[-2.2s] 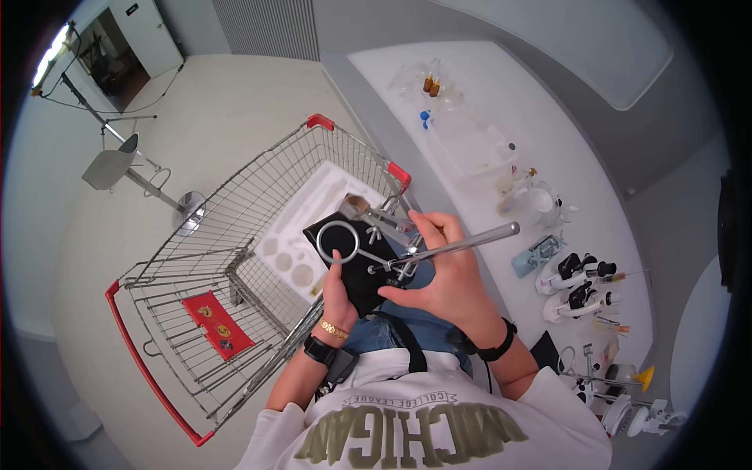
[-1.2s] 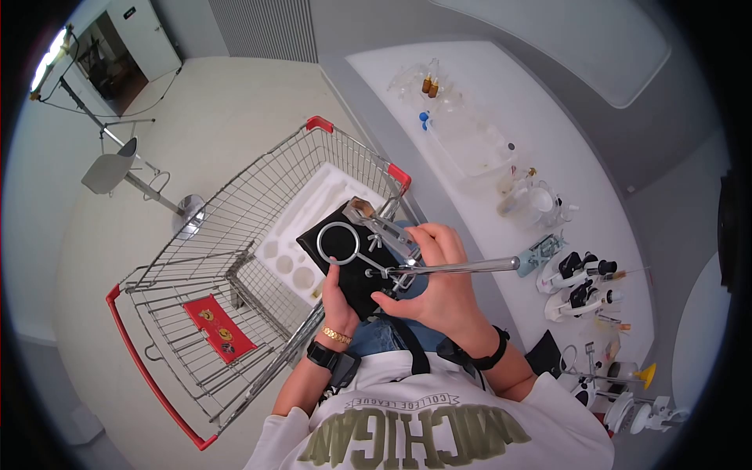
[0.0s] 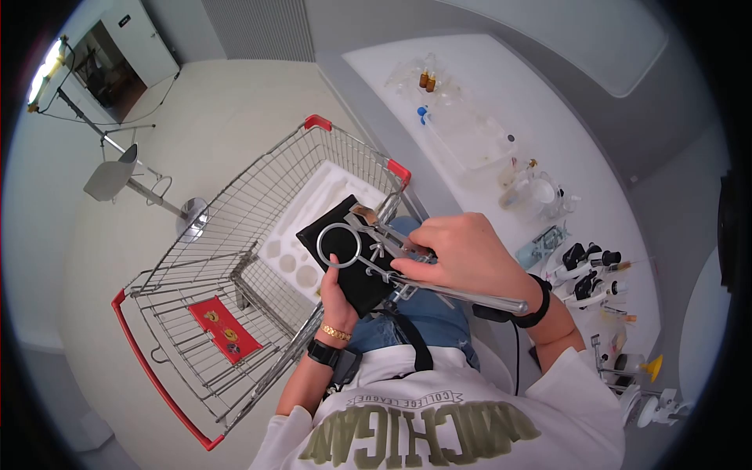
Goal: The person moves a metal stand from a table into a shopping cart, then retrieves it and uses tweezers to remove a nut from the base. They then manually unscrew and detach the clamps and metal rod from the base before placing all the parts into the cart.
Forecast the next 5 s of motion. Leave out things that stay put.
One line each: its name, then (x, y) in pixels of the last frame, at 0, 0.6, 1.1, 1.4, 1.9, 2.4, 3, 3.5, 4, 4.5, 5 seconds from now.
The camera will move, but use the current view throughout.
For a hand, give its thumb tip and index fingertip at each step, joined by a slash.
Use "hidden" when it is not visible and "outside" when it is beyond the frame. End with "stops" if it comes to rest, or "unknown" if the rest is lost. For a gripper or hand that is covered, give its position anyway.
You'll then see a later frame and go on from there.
metal lab stand with black base, ring and clamp: (367, 260) (367, 258) (370, 258) (369, 258) (368, 258) (365, 260) (364, 259) (365, 259) (406, 236) (481, 224) (509, 214)
left hand: (332, 254)/(356, 245) (336, 253)/(359, 246) (341, 255)/(362, 251) (341, 255)/(362, 250) (339, 254)/(361, 249) (335, 253)/(359, 246) (335, 254)/(357, 244) (336, 254)/(358, 244) (381, 227)/(405, 223) (451, 227)/(458, 235) (482, 205)/(482, 187)
right hand: (405, 267)/(424, 254) (392, 265)/(396, 214) (394, 252)/(409, 238) (392, 250)/(405, 235) (388, 245)/(402, 233) (400, 261)/(400, 224) (405, 281)/(416, 246) (397, 279)/(411, 249) (468, 286)/(474, 218) (551, 194)/(541, 224) (541, 210)/(537, 236)

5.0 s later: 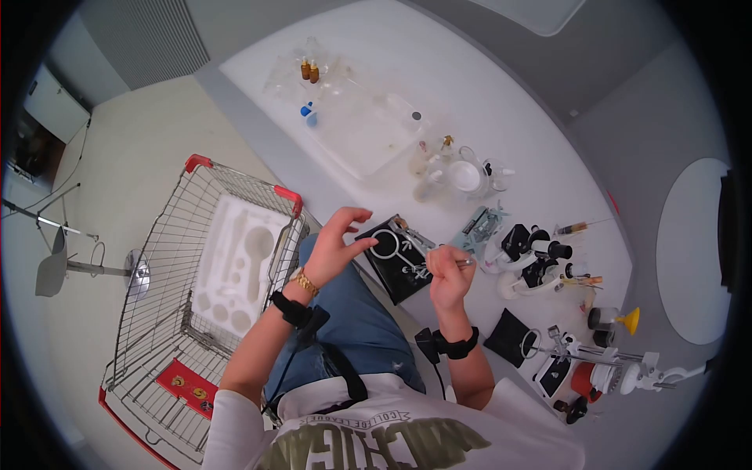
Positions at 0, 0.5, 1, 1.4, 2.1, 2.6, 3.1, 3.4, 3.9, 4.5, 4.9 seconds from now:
left hand: (374, 241)/(370, 216) (395, 233)/(401, 220) (393, 234)/(395, 226) (382, 232)/(379, 224) (409, 255)/(410, 260) (401, 249)/(411, 255) (409, 253)/(404, 256) (402, 245)/(414, 258) (403, 247)/(401, 250) (398, 244)/(413, 253) (402, 246)/(420, 258)
right hand: (447, 246)/(447, 274) (459, 242)/(451, 235) (405, 237)/(408, 229) (404, 237)/(413, 232) (396, 234)/(405, 228) (395, 235)/(409, 228) (397, 235)/(409, 227) (395, 235)/(409, 228) (396, 235)/(409, 228) (395, 234)/(406, 229) (393, 236)/(402, 231)

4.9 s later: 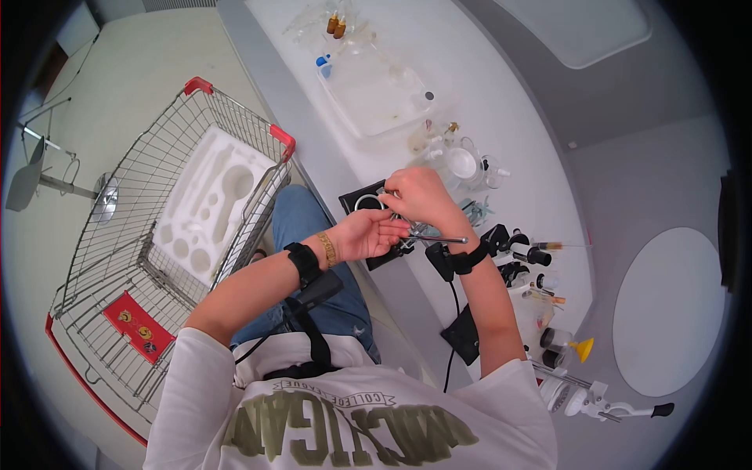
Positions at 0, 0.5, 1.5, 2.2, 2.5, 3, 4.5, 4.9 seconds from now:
metal lab stand with black base, ring and clamp: (392, 235) (390, 236) (389, 235) (389, 237) (388, 236) (389, 236) (400, 223) (406, 219)
left hand: (392, 210)/(408, 226) (394, 219)/(393, 216) (390, 210)/(390, 222) (395, 216)/(384, 220) (389, 214)/(398, 224) (394, 219)/(382, 221) (388, 203)/(394, 191) (383, 215)/(378, 204)
right hand: (387, 197)/(397, 194) (387, 197)/(399, 196) (384, 196)/(397, 197) (383, 196)/(395, 196) (382, 196)/(394, 197) (382, 196)/(395, 198) (432, 246)/(445, 233) (432, 224)/(435, 229)

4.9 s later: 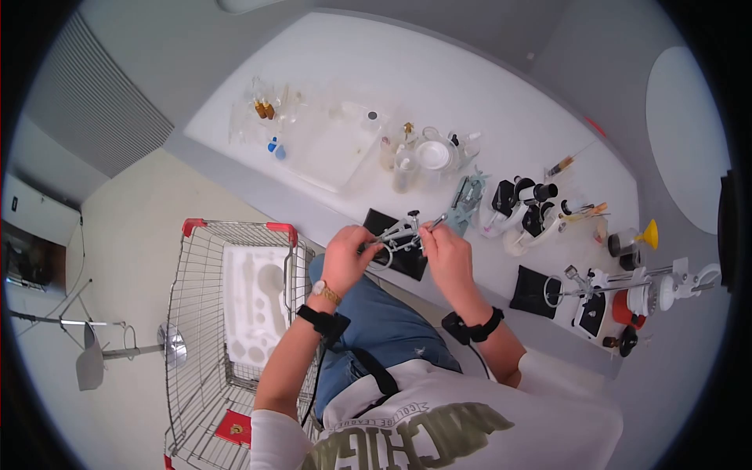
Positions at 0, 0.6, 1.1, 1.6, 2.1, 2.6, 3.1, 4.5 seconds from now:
left hand: (381, 249)/(372, 243) (393, 253)/(391, 254) (388, 251)/(405, 251) (387, 263)/(402, 265) stops
right hand: (422, 233)/(428, 235) (414, 213)/(417, 208) (412, 255)/(410, 239) (408, 259)/(407, 247) (405, 249)/(405, 260) (406, 252)/(404, 257) (404, 247)/(406, 254) (407, 256)/(408, 250)

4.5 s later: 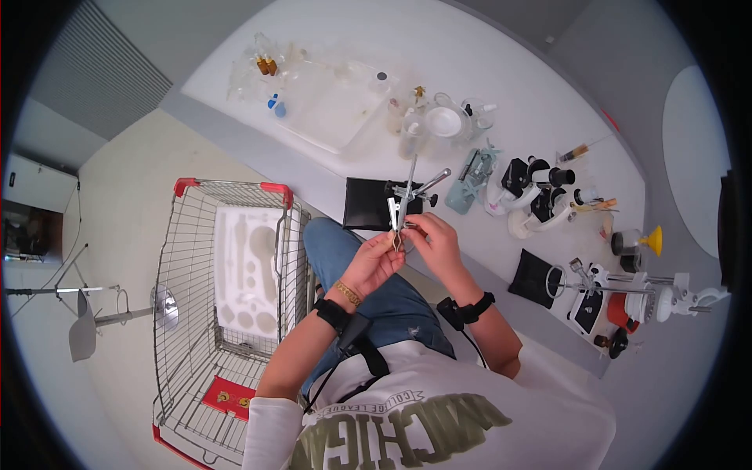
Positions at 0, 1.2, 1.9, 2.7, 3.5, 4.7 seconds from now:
left hand: (390, 234)/(402, 237) (390, 234)/(402, 238) (391, 234)/(403, 237) (390, 234)/(402, 237) (390, 237)/(405, 243) (399, 248)/(403, 248)

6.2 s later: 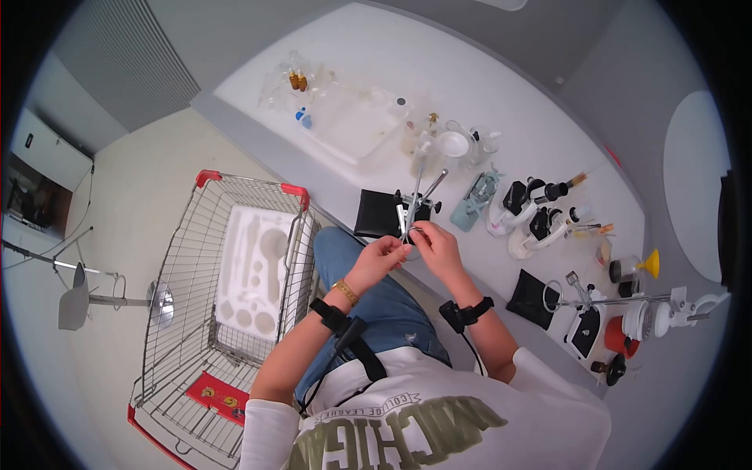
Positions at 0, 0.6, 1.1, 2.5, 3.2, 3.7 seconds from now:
right hand: (416, 232)/(416, 228) (414, 228)/(416, 231) (414, 227)/(417, 232) (412, 226)/(418, 234) (411, 226)/(414, 233) (430, 216)/(434, 217)

